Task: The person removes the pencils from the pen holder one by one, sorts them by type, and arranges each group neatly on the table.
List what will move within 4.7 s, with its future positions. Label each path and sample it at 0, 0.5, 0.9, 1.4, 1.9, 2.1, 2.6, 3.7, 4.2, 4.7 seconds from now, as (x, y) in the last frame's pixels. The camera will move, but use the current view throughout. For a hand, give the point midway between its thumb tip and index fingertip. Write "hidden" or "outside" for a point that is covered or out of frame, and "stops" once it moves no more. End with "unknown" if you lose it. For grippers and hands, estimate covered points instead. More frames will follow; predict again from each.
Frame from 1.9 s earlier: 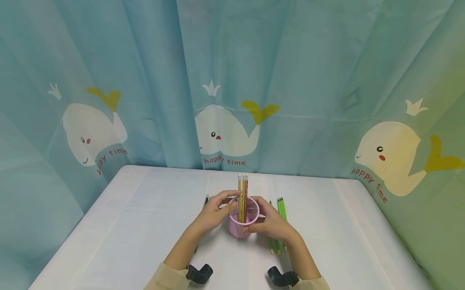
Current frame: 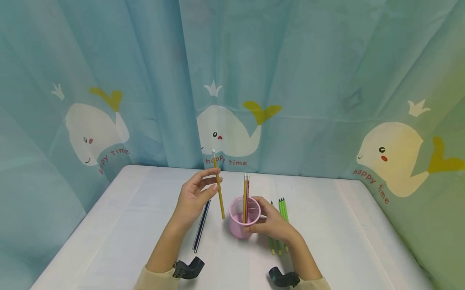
yellow pencil: (219, 185) (210, 190) (208, 190) (203, 193) (196, 196) (194, 199) (190, 208) (193, 218) (200, 217) (200, 217)
left hand: (218, 180) (214, 179) (209, 175) (204, 177) (198, 181) (197, 184) (195, 191) (196, 204) (197, 205) (199, 201)

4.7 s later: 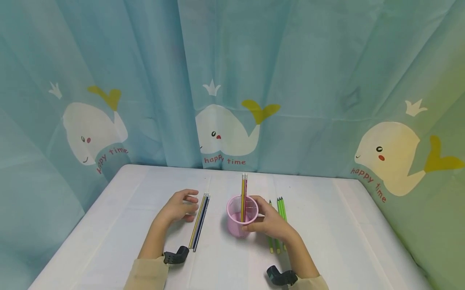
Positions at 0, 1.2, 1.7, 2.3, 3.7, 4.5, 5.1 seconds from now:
yellow pencil: (243, 201) (243, 201) (241, 201) (239, 200) (228, 191) (222, 186) (213, 182)
left hand: (197, 200) (239, 201) (244, 204) (241, 201) (230, 191) (222, 185) (213, 183)

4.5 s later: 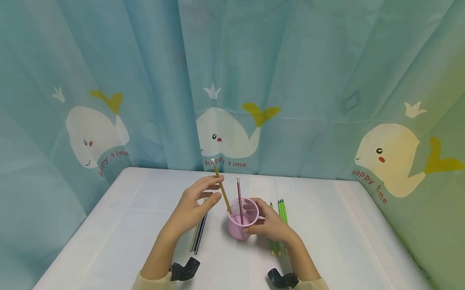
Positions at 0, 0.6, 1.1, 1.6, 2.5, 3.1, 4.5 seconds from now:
yellow pencil: (223, 188) (213, 184) (202, 189) (198, 193) (192, 199) (189, 207) (191, 220)
left hand: (223, 187) (214, 185) (205, 184) (200, 186) (193, 184) (192, 189) (195, 205)

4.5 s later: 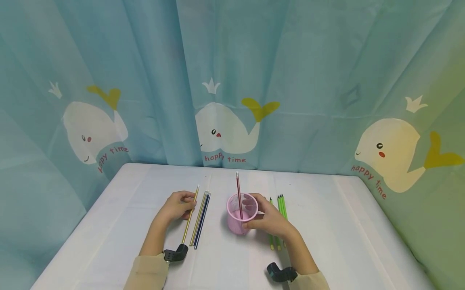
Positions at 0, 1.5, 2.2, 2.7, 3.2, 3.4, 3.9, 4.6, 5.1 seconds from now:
left hand: (195, 201) (210, 191) (227, 194) (235, 199) (241, 203) (241, 203) (240, 202) (238, 198) (237, 194)

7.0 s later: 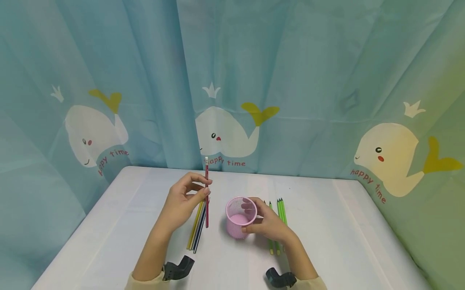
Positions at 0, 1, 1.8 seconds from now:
red pencils: (207, 193) (192, 195) (190, 208)
left hand: (208, 187) (193, 181) (192, 191)

